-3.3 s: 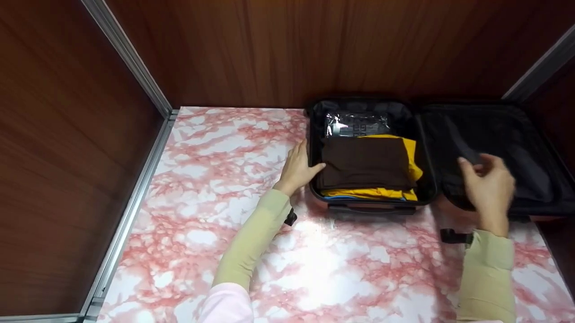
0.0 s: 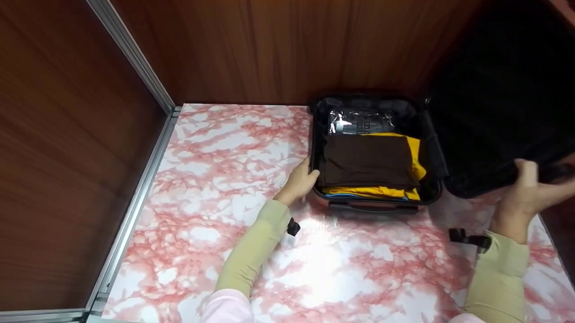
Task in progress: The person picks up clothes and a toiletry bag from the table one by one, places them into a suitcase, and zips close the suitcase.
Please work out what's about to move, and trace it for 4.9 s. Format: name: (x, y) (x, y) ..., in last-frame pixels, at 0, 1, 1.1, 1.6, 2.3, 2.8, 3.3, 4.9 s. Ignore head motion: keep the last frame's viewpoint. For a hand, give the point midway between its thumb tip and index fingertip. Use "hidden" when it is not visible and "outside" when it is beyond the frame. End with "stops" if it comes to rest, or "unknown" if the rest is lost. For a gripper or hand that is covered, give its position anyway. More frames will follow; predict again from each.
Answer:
rose-gold hard-shell suitcase: (395, 148) (391, 131) (390, 131) (380, 134) (377, 139) stops
left hand: (319, 157) (321, 157) (321, 156) (322, 158) (320, 158) (313, 158) (310, 151) (356, 171)
right hand: (552, 153) (435, 147) (420, 150) (375, 167) (360, 187) (359, 188) (360, 188) (441, 163)

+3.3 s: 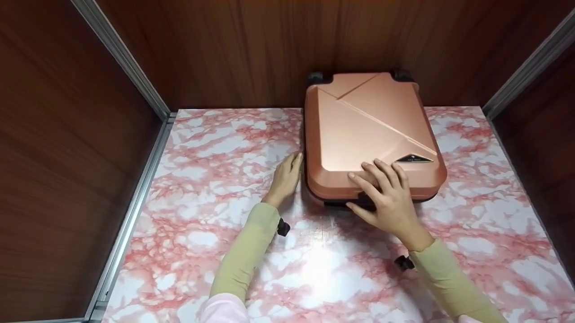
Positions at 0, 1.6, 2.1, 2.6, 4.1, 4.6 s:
left hand: (305, 152) (350, 170) stops
right hand: (355, 187) (434, 160) (438, 181) (444, 180) (404, 211) (361, 208)

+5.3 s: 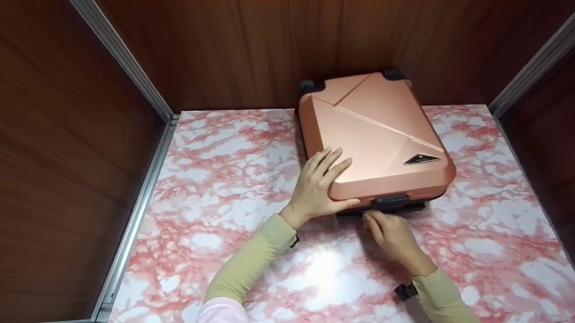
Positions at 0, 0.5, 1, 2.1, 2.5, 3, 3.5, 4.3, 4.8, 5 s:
rose-gold hard-shell suitcase: (374, 141) (375, 145) (366, 146) (360, 136) stops
left hand: (359, 178) (367, 192) (390, 201) (349, 147) stops
right hand: (369, 215) (386, 217) (412, 207) (431, 169) (432, 169) (431, 174) (426, 185) (418, 197) (413, 201) (411, 202)

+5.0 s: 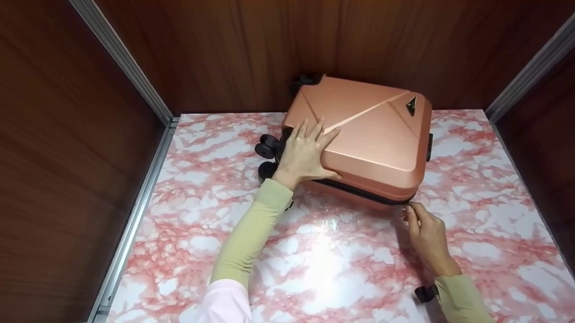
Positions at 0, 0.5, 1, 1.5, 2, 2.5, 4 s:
left hand: (343, 150) (344, 151) (344, 151) (344, 151) (345, 151) (352, 155) (315, 133)
right hand: (409, 205) (407, 206) (407, 207) (399, 211) (402, 205) (430, 180) (438, 162)

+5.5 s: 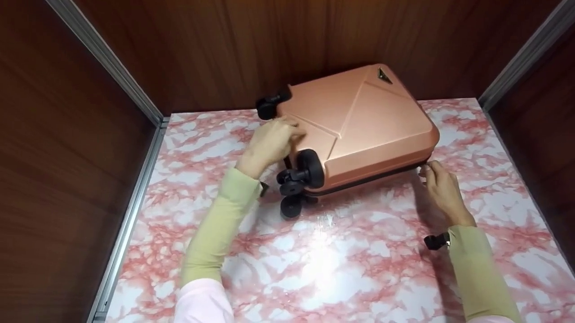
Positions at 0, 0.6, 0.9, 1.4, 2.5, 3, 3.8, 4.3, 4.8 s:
rose-gold hard-shell suitcase: (355, 129) (356, 127) (355, 128) (355, 129) (355, 128) (355, 130) (352, 131) (344, 136) (327, 139)
left hand: (308, 137) (368, 154) (367, 152) unknown
right hand: (428, 165) (431, 163) (436, 161) (426, 173) (348, 194) (349, 196) (363, 190) (387, 187) (396, 162)

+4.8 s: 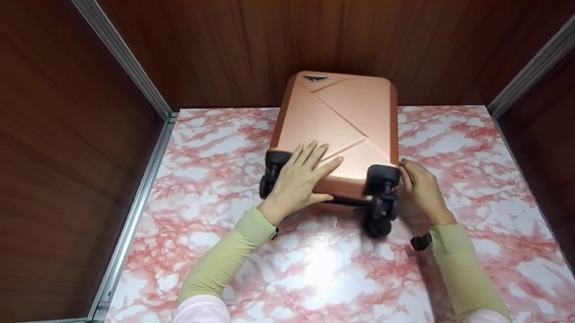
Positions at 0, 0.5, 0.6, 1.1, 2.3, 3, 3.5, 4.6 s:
left hand: (341, 176) (344, 174) (345, 173) (345, 172) (345, 171) (346, 170) (335, 166) (308, 140)
right hand: (404, 165) (405, 164) (407, 166) (408, 179) (401, 209) (347, 206) (343, 206) (376, 199)

